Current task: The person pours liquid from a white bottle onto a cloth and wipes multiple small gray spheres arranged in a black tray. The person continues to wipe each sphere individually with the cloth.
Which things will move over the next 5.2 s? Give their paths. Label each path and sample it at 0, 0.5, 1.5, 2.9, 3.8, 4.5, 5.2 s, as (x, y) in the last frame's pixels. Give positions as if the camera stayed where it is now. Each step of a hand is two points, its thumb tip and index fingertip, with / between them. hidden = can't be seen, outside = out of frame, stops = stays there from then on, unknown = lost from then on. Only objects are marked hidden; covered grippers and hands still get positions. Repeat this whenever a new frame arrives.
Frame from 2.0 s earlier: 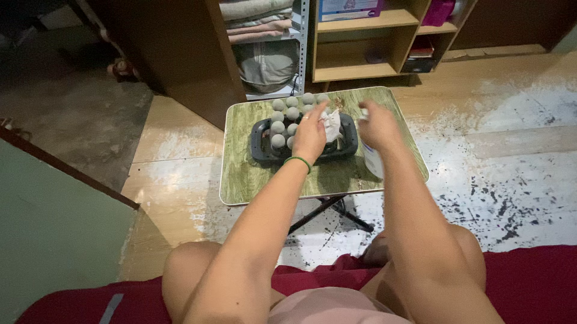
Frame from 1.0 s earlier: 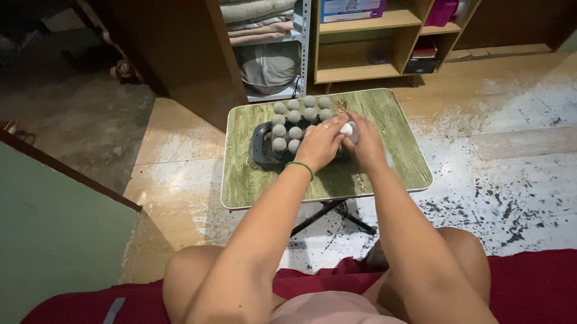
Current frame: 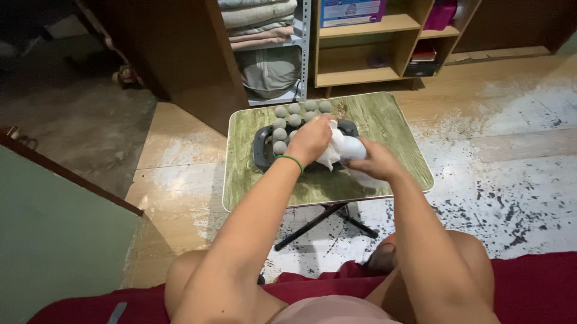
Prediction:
white ethyl alcohol bottle: (354, 151) (374, 121) (367, 106) (386, 136) (370, 135) (383, 102) (373, 120)
crumpled white cloth: (331, 148) (308, 131) (313, 132) (352, 126) hidden (324, 136) (329, 128)
left hand: (329, 129)/(334, 122) (314, 126)/(316, 125) (306, 124)/(314, 118) (340, 117)/(352, 115) (361, 119)/(357, 107) (319, 129)/(327, 126) (323, 122)/(331, 118)
right hand: (346, 165)/(350, 147) (361, 128)/(342, 108) (346, 115)/(333, 104) (382, 132)/(401, 102) (363, 145)/(372, 122) (368, 124)/(351, 107) (372, 131)/(367, 105)

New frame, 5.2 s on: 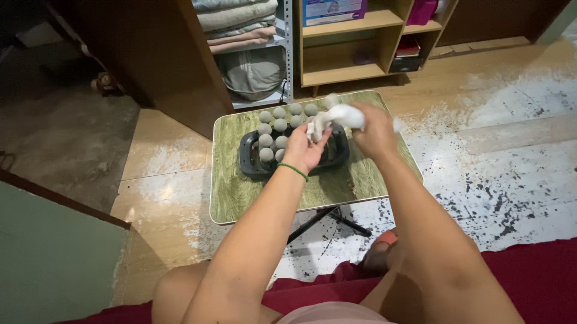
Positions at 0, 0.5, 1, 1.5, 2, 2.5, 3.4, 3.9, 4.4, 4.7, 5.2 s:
white ethyl alcohol bottle: (359, 119) (370, 133) stops
crumpled white cloth: (316, 129) (344, 145) (346, 147) (325, 116) (323, 141) (316, 146) (311, 145) (316, 148) (311, 149) (328, 131) (311, 146)
left hand: (309, 123)/(318, 118) (337, 136)/(346, 135) (334, 139)/(346, 137) (303, 117)/(327, 112) (314, 147)/(307, 123) (301, 152)/(299, 128) (302, 146)/(298, 129) stops
right hand: (358, 130)/(352, 104) (371, 126)/(384, 90) (370, 120)/(383, 95) (327, 140)/(325, 124) (332, 156)/(324, 146) (316, 167)/(306, 150) (309, 153)/(310, 154) (318, 171)/(303, 154) (316, 173)/(311, 155) (322, 163)/(327, 135) (316, 178)/(307, 151)

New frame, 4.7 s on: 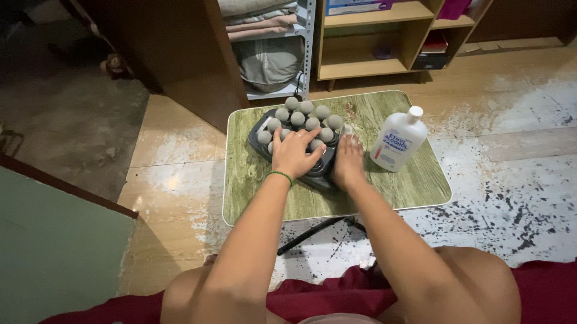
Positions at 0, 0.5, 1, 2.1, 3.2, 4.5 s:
crumpled white cloth: (348, 132) (329, 147) (344, 144) (319, 167) (306, 161) (303, 138)
left hand: (324, 148)/(319, 130) (322, 148)/(319, 130) (324, 148)/(320, 130) (314, 131)/(311, 119) (291, 145)/(276, 130) (289, 148)/(279, 131)
right hand: (339, 165)/(346, 136) (333, 181)/(324, 152) (348, 173)/(340, 150) (307, 195)/(306, 170) (311, 182)/(308, 155) (311, 189)/(311, 160)

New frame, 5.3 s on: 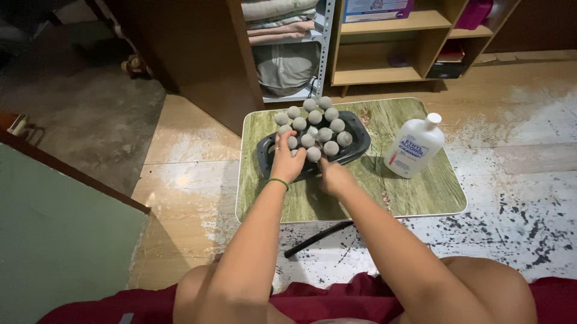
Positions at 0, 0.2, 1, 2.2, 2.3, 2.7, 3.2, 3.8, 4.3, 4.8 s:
crumpled white cloth: (313, 133) (312, 130) (312, 130) hidden hidden hidden hidden (319, 167) (346, 157) (317, 165)
left hand: (303, 149)/(293, 132) (302, 149)/(292, 132) (303, 149)/(293, 132) (304, 146)/(294, 133) (303, 147)/(294, 135) (305, 148)/(295, 135) (307, 148)/(297, 135) (285, 152)/(287, 131) (297, 167)/(295, 148) (304, 167)/(288, 145)
right hand: (325, 179)/(323, 165) (321, 176)/(323, 171) (322, 170)/(321, 162) (305, 179)/(308, 165) (298, 175)/(304, 167) (313, 181)/(312, 163) (313, 187)/(314, 166) (327, 176)/(326, 170) (347, 167)/(349, 159) (323, 196)/(318, 177)

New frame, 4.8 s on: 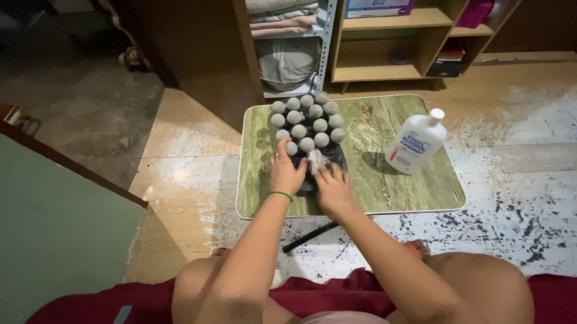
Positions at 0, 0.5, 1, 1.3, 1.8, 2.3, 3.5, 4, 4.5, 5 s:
crumpled white cloth: (316, 160) (312, 139) (309, 136) (311, 136) (317, 157) (309, 134) (306, 129) (306, 165) (326, 159) (314, 167)
left hand: (304, 161)/(288, 139) (305, 161)/(290, 139) (303, 161)/(287, 139) (304, 161)/(289, 139) (303, 161)/(289, 140) (302, 160)/(287, 138) (303, 160)/(288, 138) (298, 159)/(290, 137) (309, 176)/(307, 145) (291, 161)/(284, 129)
right hand: (323, 191)/(317, 172) (326, 182)/(311, 149) (315, 176)/(310, 150) (325, 181)/(314, 149) (334, 186)/(320, 161) (320, 174)/(312, 150) (310, 155)/(312, 151) (319, 188)/(301, 176) (328, 167)/(328, 158) (318, 188)/(316, 167)

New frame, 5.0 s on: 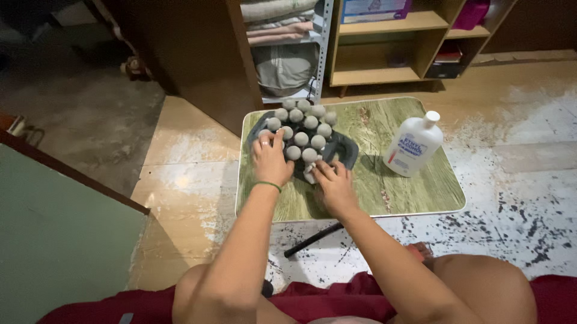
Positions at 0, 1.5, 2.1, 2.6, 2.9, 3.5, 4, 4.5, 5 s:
crumpled white cloth: (312, 171) hidden hidden (319, 177) (319, 160) (315, 167) (310, 167) (305, 167) (300, 167)
left hand: (289, 165)/(281, 135) (301, 165)/(299, 135) (301, 166)/(300, 136) (304, 160)/(300, 133) (297, 151)/(301, 135) (293, 149)/(300, 136) (289, 153)/(299, 136) stops
right hand: (317, 192)/(314, 171) (308, 172)/(317, 170) (319, 166)/(320, 166) (321, 193)/(312, 175) (314, 179)/(315, 156) (317, 189)/(307, 166) (310, 170)/(310, 168) (306, 178)/(307, 173) (301, 175)/(301, 166)

